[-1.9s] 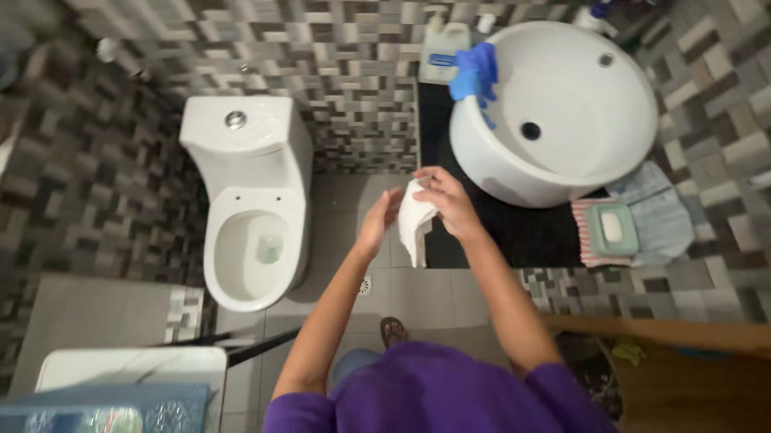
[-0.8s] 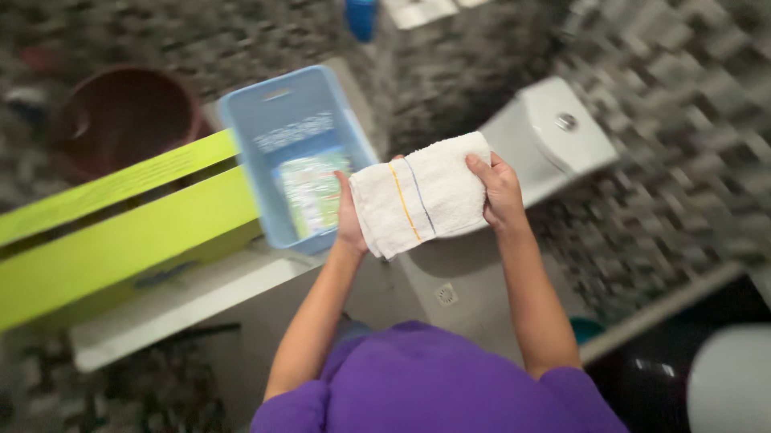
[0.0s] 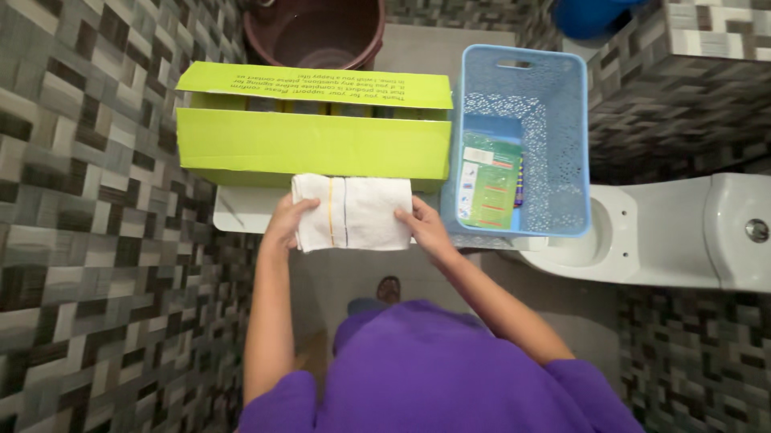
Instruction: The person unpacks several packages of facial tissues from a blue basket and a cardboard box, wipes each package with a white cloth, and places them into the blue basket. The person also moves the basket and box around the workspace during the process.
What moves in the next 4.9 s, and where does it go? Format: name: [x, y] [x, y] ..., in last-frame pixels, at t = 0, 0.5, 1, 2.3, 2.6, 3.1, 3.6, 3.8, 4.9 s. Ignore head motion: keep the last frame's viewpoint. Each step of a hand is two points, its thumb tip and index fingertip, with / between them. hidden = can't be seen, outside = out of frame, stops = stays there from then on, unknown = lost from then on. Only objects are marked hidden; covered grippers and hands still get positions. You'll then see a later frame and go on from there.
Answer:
white striped cloth: [352, 213] [368, 219] [362, 221] stops
green plastic-wrapped package: [489, 183] [489, 183] [489, 183] [483, 181] [483, 180] [506, 139] [548, 134] [589, 152] outside
left hand: [316, 201]/[319, 190] [336, 207]/[330, 197] [353, 194]/[348, 184] [473, 159]/[440, 142] [480, 157]/[448, 140] [504, 130]/[483, 96] [515, 118]/[508, 88] [553, 134]/[550, 98] outside
right hand: [397, 211]/[392, 201] [406, 212]/[408, 206] [426, 237]/[415, 224] [510, 147]/[506, 158] [503, 149]/[507, 156] [523, 128]/[533, 119] [586, 136]/[593, 116] [625, 162]/[636, 142] outside

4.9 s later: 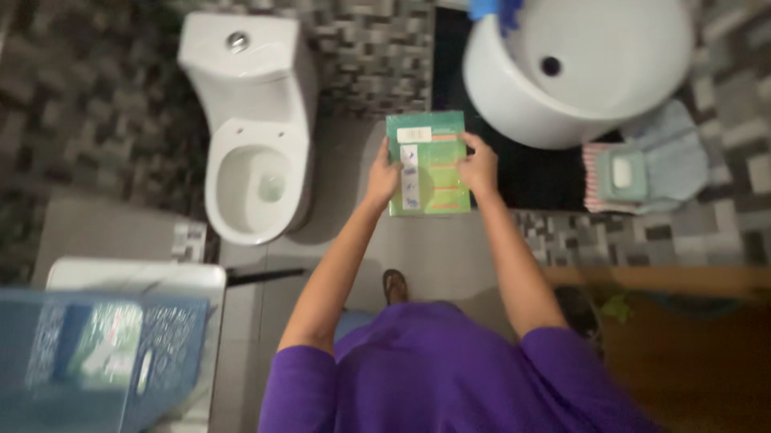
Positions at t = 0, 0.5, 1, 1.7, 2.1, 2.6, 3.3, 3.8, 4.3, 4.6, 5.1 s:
green plastic-wrapped package: [428, 164] [455, 175] [453, 176] [456, 171] stops
green plastic-wrapped package: [106, 345] [106, 345] [106, 345] [106, 345] [106, 345] [156, 332] [151, 332] [74, 340] outside [148, 183] [396, 160]
left hand: [400, 165]/[384, 137] [430, 173]/[417, 147] [427, 170]/[411, 148] [193, 193]/[161, 172] [49, 325]/[12, 328] [111, 348]/[107, 368] [111, 330]/[90, 373] [2, 367]/outside outside [124, 212]/[49, 195] [375, 169]/[349, 139]
right hand: [464, 157]/[463, 134] [483, 173]/[489, 153] [480, 171]/[491, 150] [214, 176]/[204, 163] [53, 307]/[37, 302] [104, 323]/[124, 320] [130, 316]/[149, 292] [73, 320]/[91, 294] outside [189, 152]/[192, 130] [437, 149]/[443, 139]

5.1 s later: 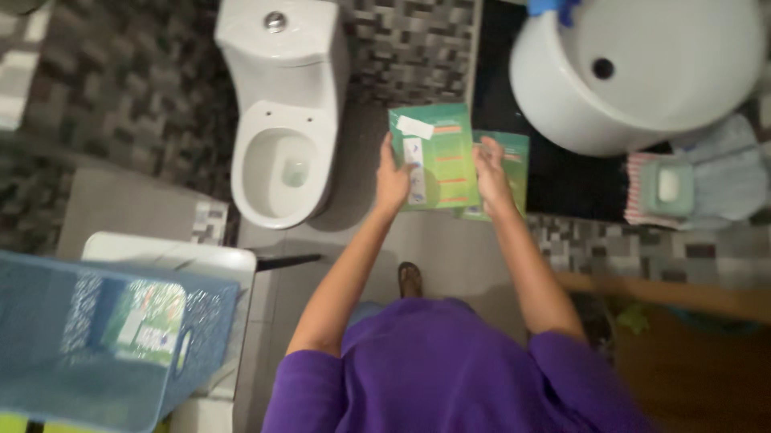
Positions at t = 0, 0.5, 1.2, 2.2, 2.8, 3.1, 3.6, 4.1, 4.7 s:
green plastic-wrapped package: [434, 158] [494, 176] stops
green plastic-wrapped package: [147, 321] [147, 321] [147, 321] [147, 321] [179, 310] [181, 309] [143, 309] [25, 335] [189, 176]
left hand: [413, 165]/[389, 133] [475, 180]/[460, 147] [433, 163]/[411, 133] [84, 315]/[52, 326] [134, 327]/[128, 352] [144, 329]/[137, 351] [126, 314]/[85, 343] [22, 341]/outside [181, 198]/[118, 190]
right hand: [478, 150]/[482, 139] [536, 175]/[540, 172] [493, 141]/[490, 134] [74, 294]/[84, 292] [146, 282]/[171, 287] [148, 284]/[176, 286] [123, 289]/[149, 269] [11, 312]/[33, 273] [217, 146]/[219, 121]

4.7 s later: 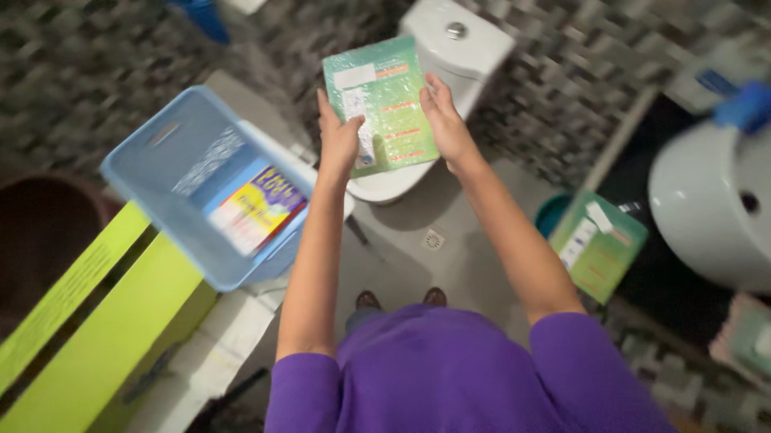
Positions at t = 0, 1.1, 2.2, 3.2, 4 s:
green plastic-wrapped package: [381, 106] [593, 244] stops
left hand: [359, 120]/[317, 91] [577, 238]/[569, 202] [482, 142]/[464, 106] [222, 175]/[200, 175] [245, 187]/[240, 181]
right hand: [427, 92]/[427, 77] [642, 263]/[634, 261] [538, 138]/[524, 134] [232, 156]/[242, 167] [280, 188]/[276, 198]

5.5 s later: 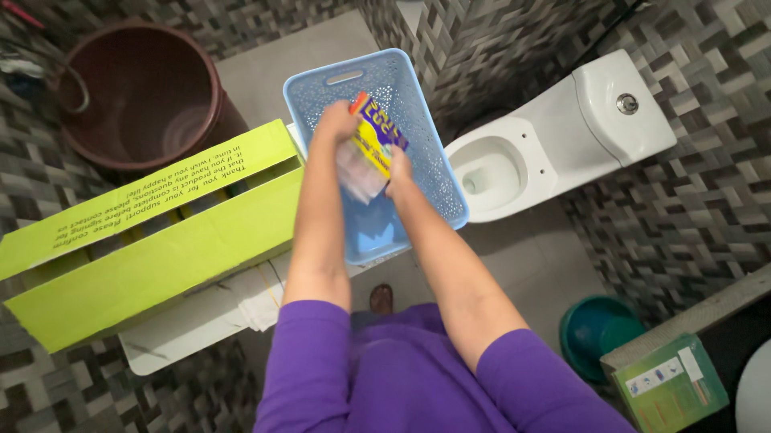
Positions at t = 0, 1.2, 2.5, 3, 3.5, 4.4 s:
purple and yellow facial tissue pack: [367, 149] [691, 272] outside outside outside hidden
left hand: [358, 117]/[353, 113] [677, 231]/[671, 213] outside/[704, 422] [702, 368]/[707, 347] [638, 255]/[637, 225] [369, 174]/[347, 139]
right hand: [391, 142]/[374, 146] [711, 280]/[705, 269] outside [756, 410]/[759, 401] [705, 279]/[676, 261] [428, 161]/[402, 152]

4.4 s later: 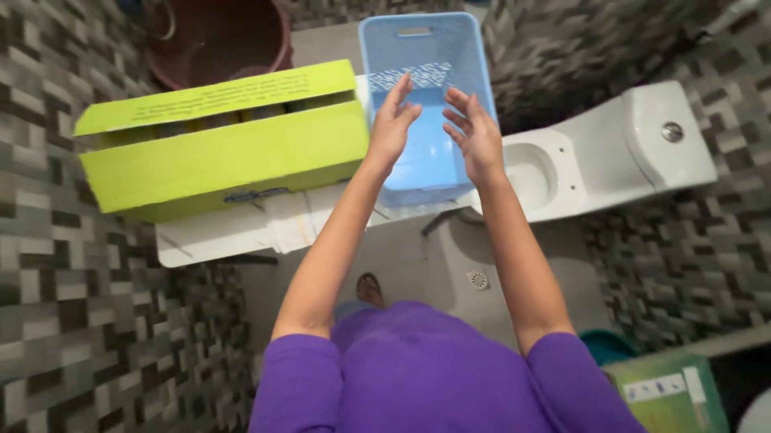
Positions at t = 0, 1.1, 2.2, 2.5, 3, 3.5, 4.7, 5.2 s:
blue plastic basket: [426, 108] [428, 104] [445, 42] outside outside outside outside outside
left hand: [418, 109]/[405, 75] [373, 121]/[355, 100] [380, 51]/[378, 43] outside outside outside outside outside
right hand: [476, 98]/[453, 93] [465, 71]/[474, 48] [499, 38]/[504, 42] [526, 38]/[500, 57] [460, 59]/[453, 63] outside outside outside

